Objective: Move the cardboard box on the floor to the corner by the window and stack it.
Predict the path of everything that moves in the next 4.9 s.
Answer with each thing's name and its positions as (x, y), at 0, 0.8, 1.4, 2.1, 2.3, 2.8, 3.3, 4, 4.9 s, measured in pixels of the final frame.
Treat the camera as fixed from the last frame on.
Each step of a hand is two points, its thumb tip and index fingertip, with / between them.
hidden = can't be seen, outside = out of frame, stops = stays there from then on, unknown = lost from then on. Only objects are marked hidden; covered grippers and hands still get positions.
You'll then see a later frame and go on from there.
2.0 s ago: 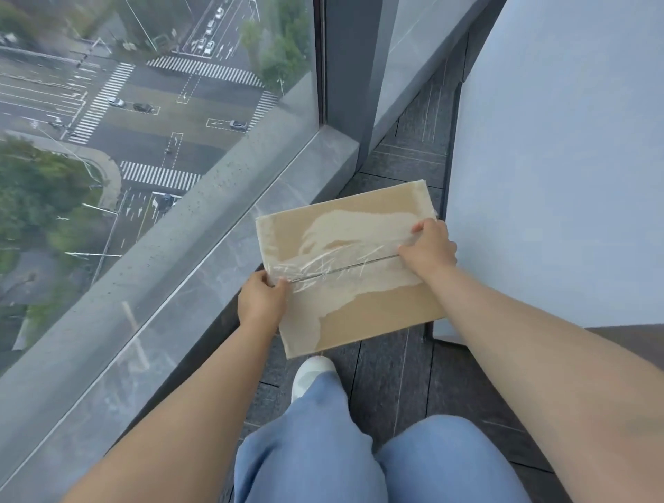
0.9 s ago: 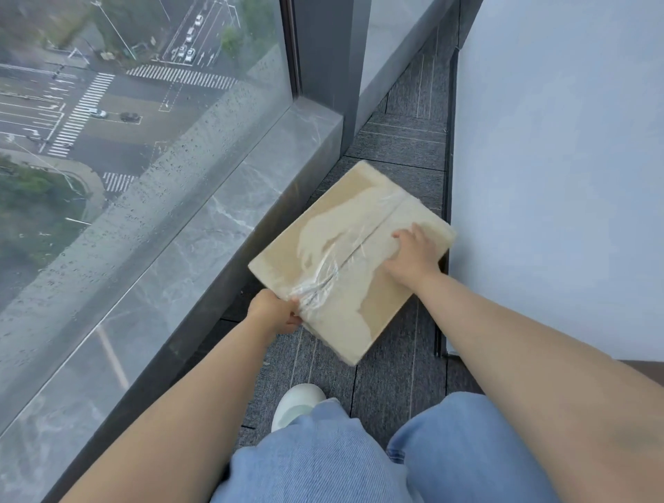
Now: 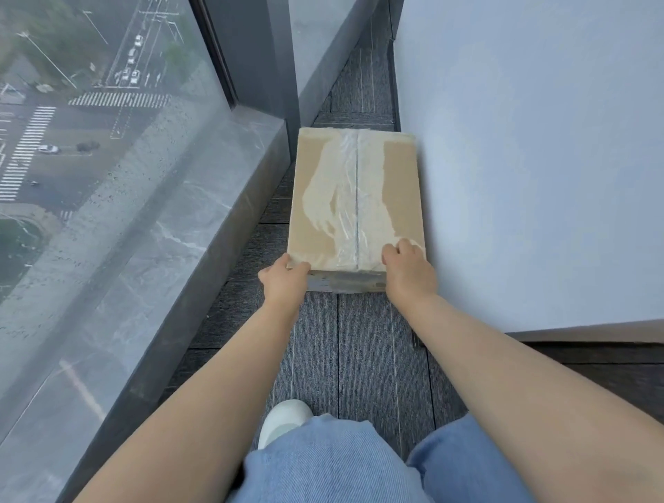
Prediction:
cardboard box with clear tape and torn patches: (357, 205) (361, 160) (360, 157) (360, 157) (360, 157) (360, 157) (360, 157) hidden hidden
left hand: (306, 264)/(297, 264) (329, 209)/(305, 203) (292, 213)/(305, 211) unknown
right hand: (404, 272)/(390, 256) (386, 243)/(380, 209) (386, 228)/(374, 230) unknown

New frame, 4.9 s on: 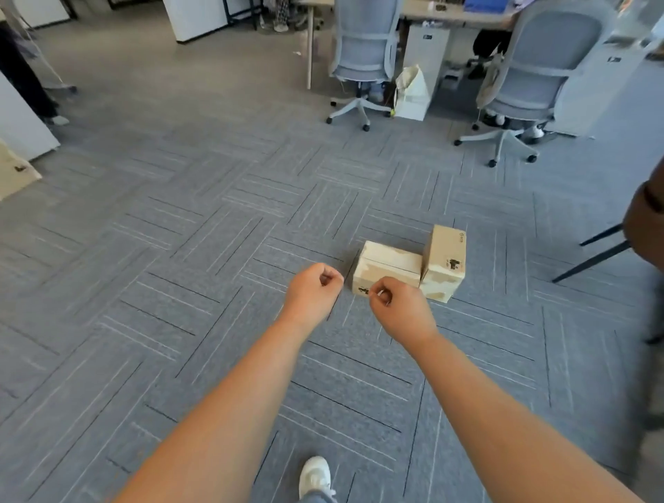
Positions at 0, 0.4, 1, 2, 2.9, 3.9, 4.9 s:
cardboard box with a pale peeled top flap: (388, 267) (388, 267) (388, 267) (388, 267) (387, 256) (456, 177) (626, 460)
left hand: (339, 276)/(340, 279) (350, 217)/(350, 219) (394, 169)/(395, 171) (376, 245)/(375, 245) (371, 249)/(355, 241) (432, 167)/(420, 148) (611, 388)/(646, 356)
right hand: (376, 293)/(371, 297) (378, 232)/(374, 236) (416, 182)/(413, 186) (406, 257)/(410, 256) (406, 264)/(414, 264) (485, 192)/(501, 190) outside

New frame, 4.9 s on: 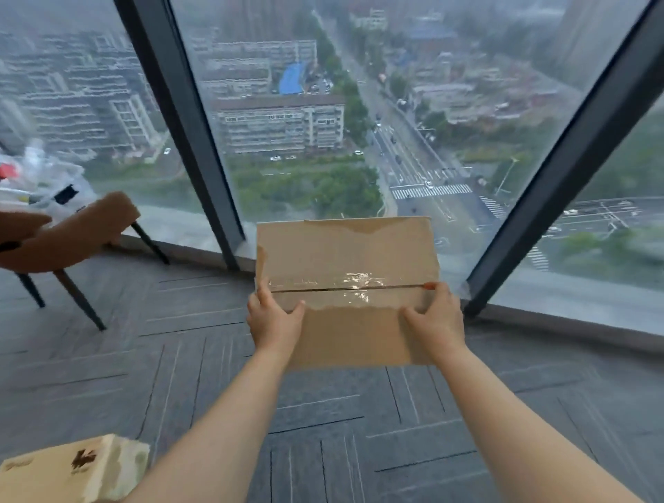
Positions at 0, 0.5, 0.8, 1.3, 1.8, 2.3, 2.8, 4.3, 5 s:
cardboard box with a pale peeled top flap: (348, 290) (581, 299) outside outside outside outside outside outside outside
left hand: (303, 297)/(265, 276) (556, 287)/(516, 256) outside/(638, 267) outside outside outside outside outside outside
right hand: (409, 306)/(425, 285) outside outside outside outside outside outside outside outside

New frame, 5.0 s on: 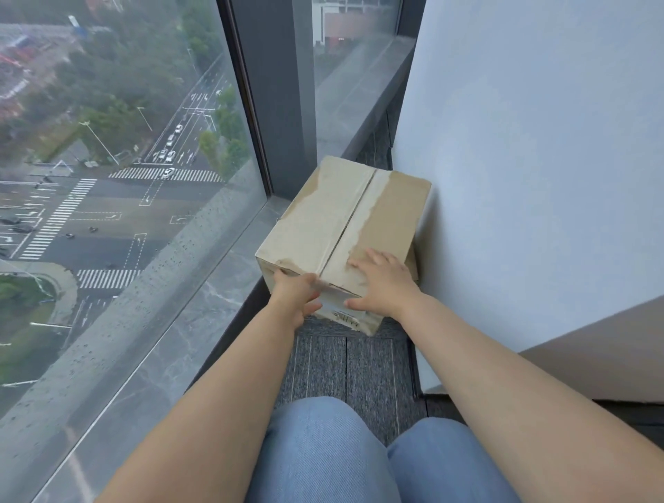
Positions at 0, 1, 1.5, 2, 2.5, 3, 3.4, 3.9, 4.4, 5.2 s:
cardboard box with a pale peeled top flap: (345, 236) (368, 207) (372, 199) (371, 196) (371, 196) (371, 196) (371, 196) (371, 196) hidden hidden
left hand: (313, 276)/(302, 275) (302, 243)/(315, 240) (313, 237)/(314, 231) (312, 231)/(324, 230) (344, 30)/outside unknown
right hand: (345, 302)/(351, 258) (413, 249)/(395, 229) (418, 243)/(400, 222) (395, 235)/(388, 235) (602, 97)/(521, 131) unknown

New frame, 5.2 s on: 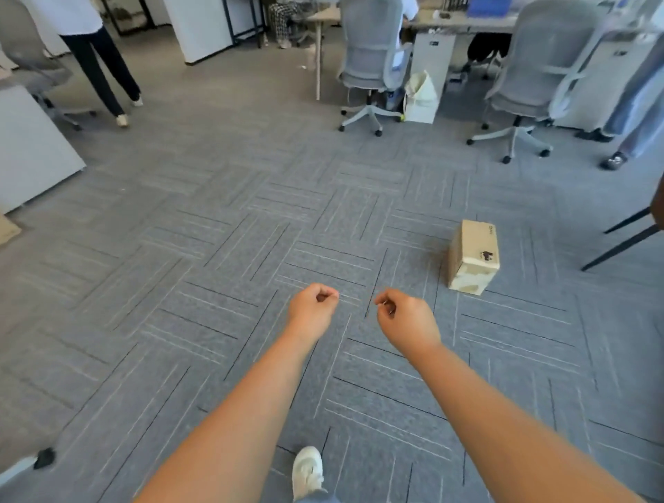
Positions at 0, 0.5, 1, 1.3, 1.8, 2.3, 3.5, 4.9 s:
PICO cardboard box with UN 3481 label: (474, 256) (474, 256) (474, 256) (474, 256) (474, 256) (474, 256) (474, 256) (486, 239)
left hand: (334, 295)/(338, 298) (353, 226)/(355, 228) (405, 180)/(408, 177) (444, 155)/(446, 153) (477, 135)/(477, 138) (493, 128)/(493, 130) (518, 187)/(516, 191) (520, 199)/(521, 200)
right hand: (385, 305)/(376, 303) (383, 245)/(377, 244) (430, 195)/(425, 195) (465, 174)/(460, 175) (492, 152)/(488, 154) (502, 142)/(499, 144) (517, 202)/(515, 203) (510, 229)/(511, 243)

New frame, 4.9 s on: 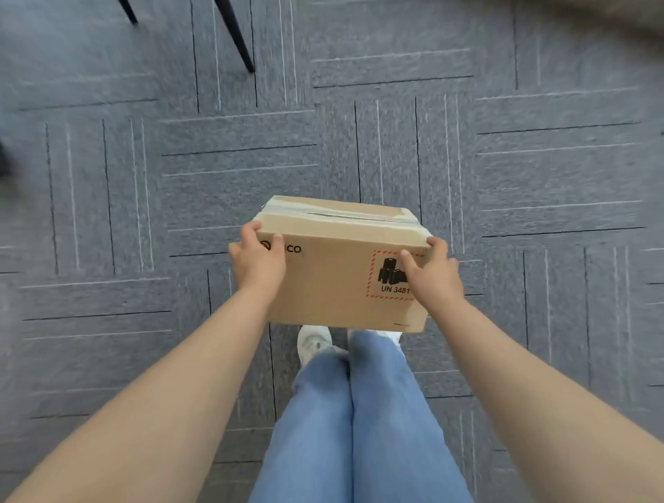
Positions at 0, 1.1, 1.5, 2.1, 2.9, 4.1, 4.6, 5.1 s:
PICO cardboard box with UN 3481 label: (343, 267) outside hidden hidden hidden outside outside outside

